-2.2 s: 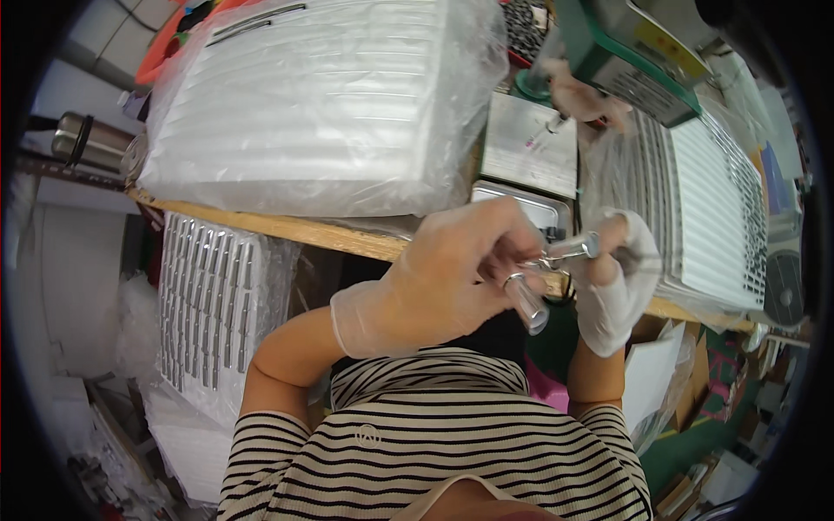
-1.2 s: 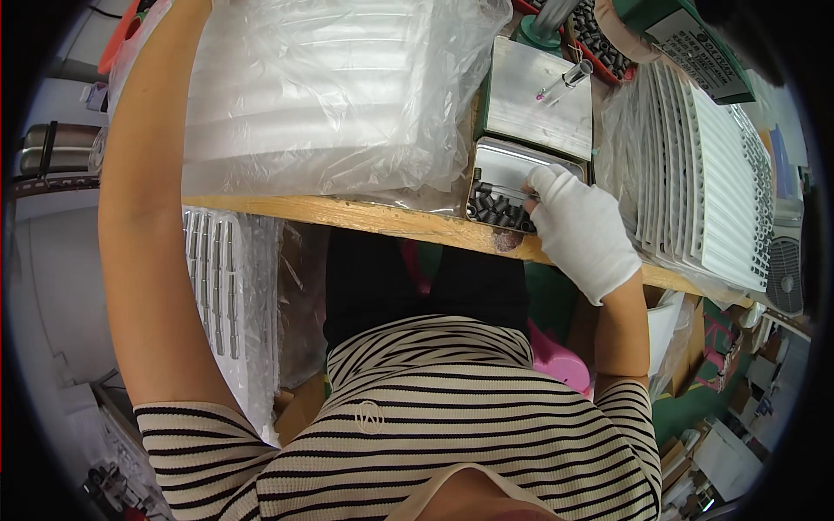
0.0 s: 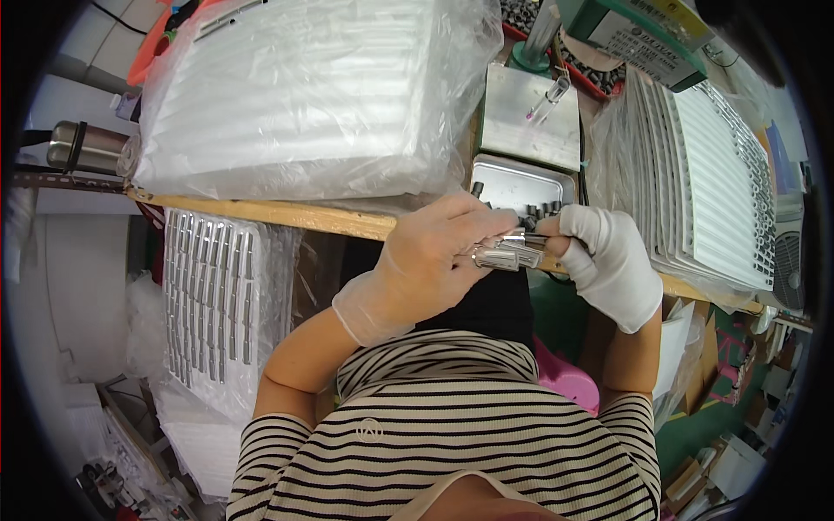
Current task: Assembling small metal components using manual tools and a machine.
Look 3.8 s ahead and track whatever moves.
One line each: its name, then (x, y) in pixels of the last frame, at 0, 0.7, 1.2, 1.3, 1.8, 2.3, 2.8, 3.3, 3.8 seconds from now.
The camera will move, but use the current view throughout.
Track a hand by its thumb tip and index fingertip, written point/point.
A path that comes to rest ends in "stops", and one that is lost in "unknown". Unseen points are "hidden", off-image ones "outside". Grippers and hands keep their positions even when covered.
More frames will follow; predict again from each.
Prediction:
dark curved metal tweezers: (532, 237) (688, 72) (636, 212) (636, 218) (562, 91) (613, 195) (599, 178) hidden hidden
bunch of shiny silver tubes: (506, 253) (516, 159) (534, 221) (525, 208) (532, 85) (526, 203) (488, 194) (227, 0) (224, 12)
left hand: (496, 250)/(510, 217) (530, 182)/(536, 160) (517, 214)/(536, 197) (525, 224)/(537, 208) (536, 100)/(525, 86) (539, 244)/(543, 238) (489, 238)/(449, 220) (215, 7)/(212, 1) (202, 20)/outside
right hand: (556, 240)/(555, 230) (688, 82)/(686, 66) (602, 211)/(607, 194) (592, 216)/(598, 198) (546, 109)/(555, 93) (568, 208)/(548, 200) (525, 177)/(526, 159) (435, 254)/(452, 249) (342, 352)/(366, 331)

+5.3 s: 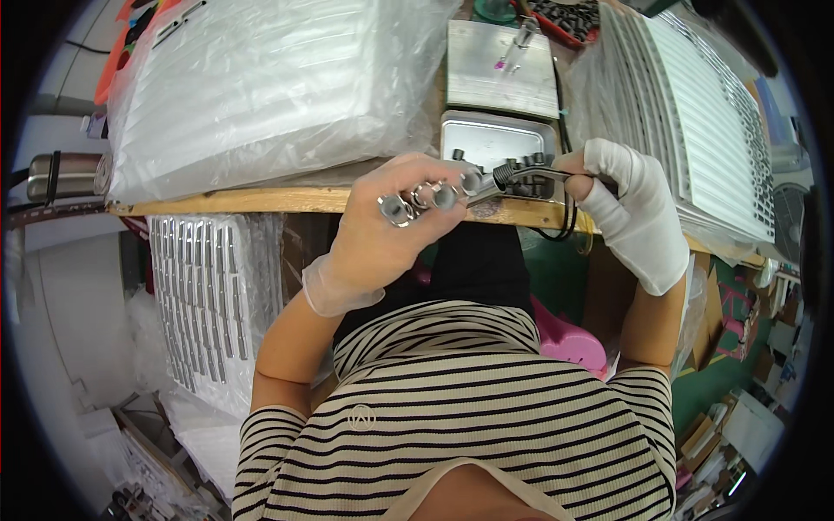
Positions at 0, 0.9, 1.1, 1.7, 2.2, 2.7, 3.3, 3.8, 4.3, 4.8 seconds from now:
dark curved metal tweezers: (547, 172) (679, 22) (726, 46) (593, 130) (545, 40) (593, 131) (530, 181) (441, 235) (449, 214) (449, 205)
bunch of shiny silver tubes: (437, 195) (482, 135) (497, 132) (528, 152) (471, 19) (474, 165) (399, 220) (296, 312) (195, 386) (204, 383)
left hand: (454, 212)/(463, 181) (517, 162)/(516, 136) (520, 160)/(518, 133) (532, 203)/(525, 184) (490, 36)/(476, 33) (510, 194)/(498, 186) (462, 258)/(439, 245) (316, 326)/(315, 310) (205, 387)/(196, 382) (231, 380)/(197, 378)
right hand: (569, 185)/(567, 172) (688, 34)/(689, 20) (716, 51)/(713, 43) (553, 193)/(564, 159) (514, 51)/(516, 40) (561, 160)/(534, 143) (475, 221)/(471, 188) (396, 268)/(410, 214) (413, 234)/(418, 204) (416, 217)/(419, 198)

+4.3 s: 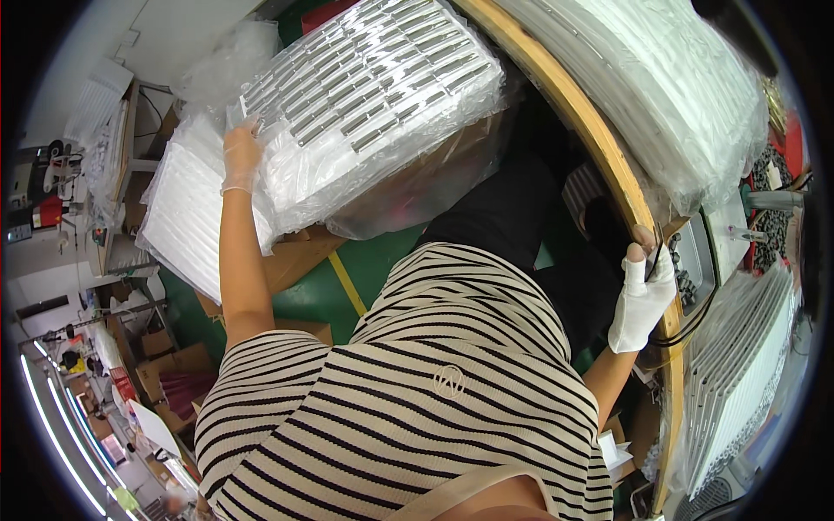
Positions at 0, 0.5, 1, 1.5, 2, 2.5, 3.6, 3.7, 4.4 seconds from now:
dark curved metal tweezers: (653, 258) (658, 254) (651, 253) (651, 253) (645, 254) (642, 249) (644, 232) (645, 234) (720, 291)
bunch of shiny silver tubes: (254, 124) (271, 129) (271, 141) (282, 129) (282, 129) (282, 129) hidden hidden hidden
left hand: (256, 134)/(254, 123) (290, 155)/(265, 120) (267, 148)/(266, 135) (277, 141)/(261, 119) (276, 142)/(254, 126) (269, 128)/(249, 113) (370, 43)/(362, 27) (386, 27)/(375, 8) outside
right hand: (628, 242)/(637, 230) (639, 236)/(641, 227) (633, 239)/(635, 229) (632, 238)/(634, 228) (628, 239)/(631, 231) (622, 237)/(627, 227) (637, 239)/(643, 216) (640, 240)/(643, 216) (714, 299)/(717, 296)

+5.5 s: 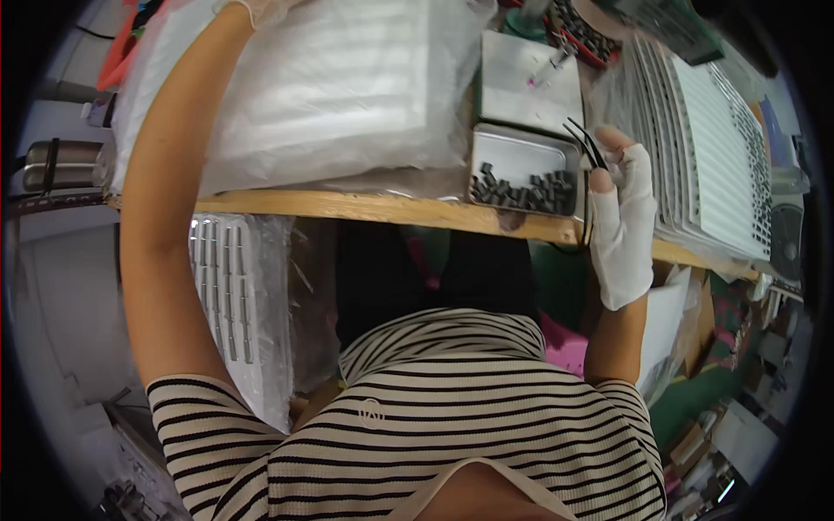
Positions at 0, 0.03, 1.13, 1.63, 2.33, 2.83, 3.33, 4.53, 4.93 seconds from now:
dark curved metal tweezers: (588, 146) (593, 158) (551, 132) (733, 161) (691, 173) (636, 120) (602, 79) (527, 173) (508, 180)
bunch of shiny silver tubes: hidden hidden (481, 119) (530, 170) (573, 150) (580, 126) (544, 92) hidden hidden
left hand: outside outside (465, 137)/(478, 106) (519, 193)/(535, 165) (558, 167)/(573, 139) (572, 143)/(561, 112) (543, 122)/(545, 106) outside outside
right hand: (579, 177)/(590, 138) (587, 182)/(595, 155) (577, 149)/(576, 134) (712, 142)/(709, 123) (661, 157)/(661, 143) (608, 120)/(595, 118) (581, 83)/(591, 68) (547, 187)/(549, 177) (528, 195)/(530, 184)

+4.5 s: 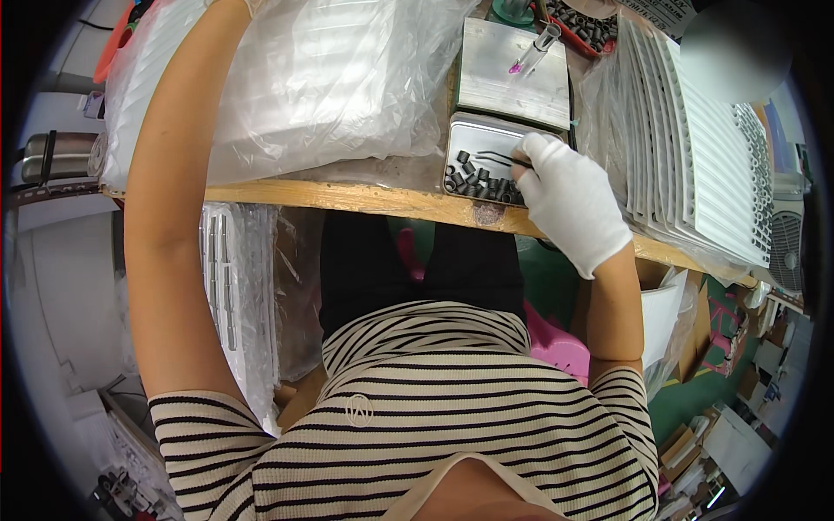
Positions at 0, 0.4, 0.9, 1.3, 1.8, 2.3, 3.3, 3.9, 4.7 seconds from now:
dark curved metal tweezers: (502, 159) (481, 166) (494, 148) (506, 175) (514, 179) (720, 136) (641, 192) (577, 67) hidden
bunch of shiny silver tubes: hidden hidden (385, 212) (395, 210) (418, 194) (488, 157) (524, 167) (468, 87) hidden
left hand: outside outside (401, 192)/(423, 142) (408, 213)/(422, 169) (432, 198)/(444, 158) (505, 178)/(520, 154) (548, 195)/(565, 171) (506, 106)/(514, 93) outside
right hand: (524, 173)/(526, 163) (502, 182)/(506, 170) (514, 167)/(518, 160) (522, 190)/(530, 182) (529, 194)/(533, 181) (709, 138)/(705, 117) (582, 189)/(584, 167) (546, 78)/(552, 63) (552, 122)/(556, 116)

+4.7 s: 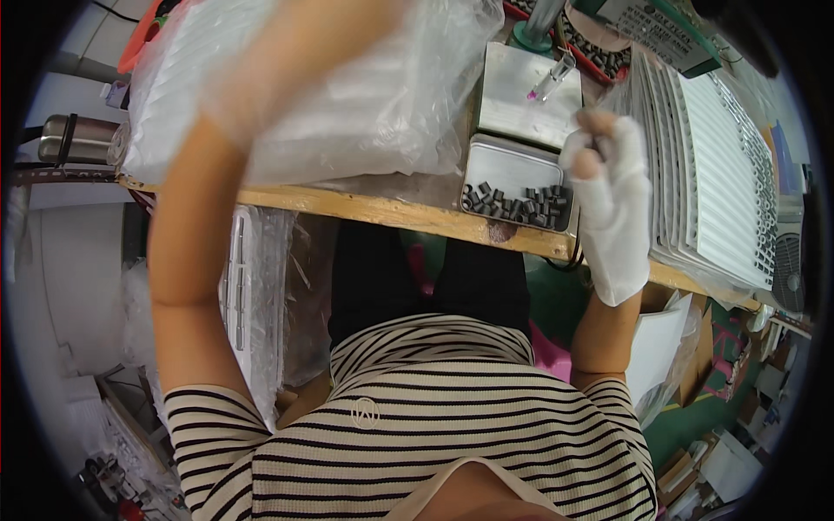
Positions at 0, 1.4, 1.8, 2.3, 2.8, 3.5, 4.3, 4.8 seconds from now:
dark curved metal tweezers: hidden (613, 194) (698, 53) (664, 206) (604, 106) (630, 189) (602, 159) (605, 151)
bunch of shiny silver tubes: hidden (475, 198) (500, 178) (520, 176) (524, 78) (492, 173) (398, 39) (481, 103)
left hand: outside (501, 224)/(486, 204) (531, 212)/(541, 172) (530, 192)/(538, 164) (534, 108)/(527, 88) (535, 235)/(513, 209) (405, 89)/(426, 49) (439, 122)/(455, 85)
right hand: (561, 147)/(565, 141) (639, 204)/(635, 193) (704, 63)/(704, 47) (628, 184)/(634, 160) (575, 111)/(575, 108) (589, 175)/(552, 161) (558, 165)/(536, 96) (530, 134)/(534, 94)

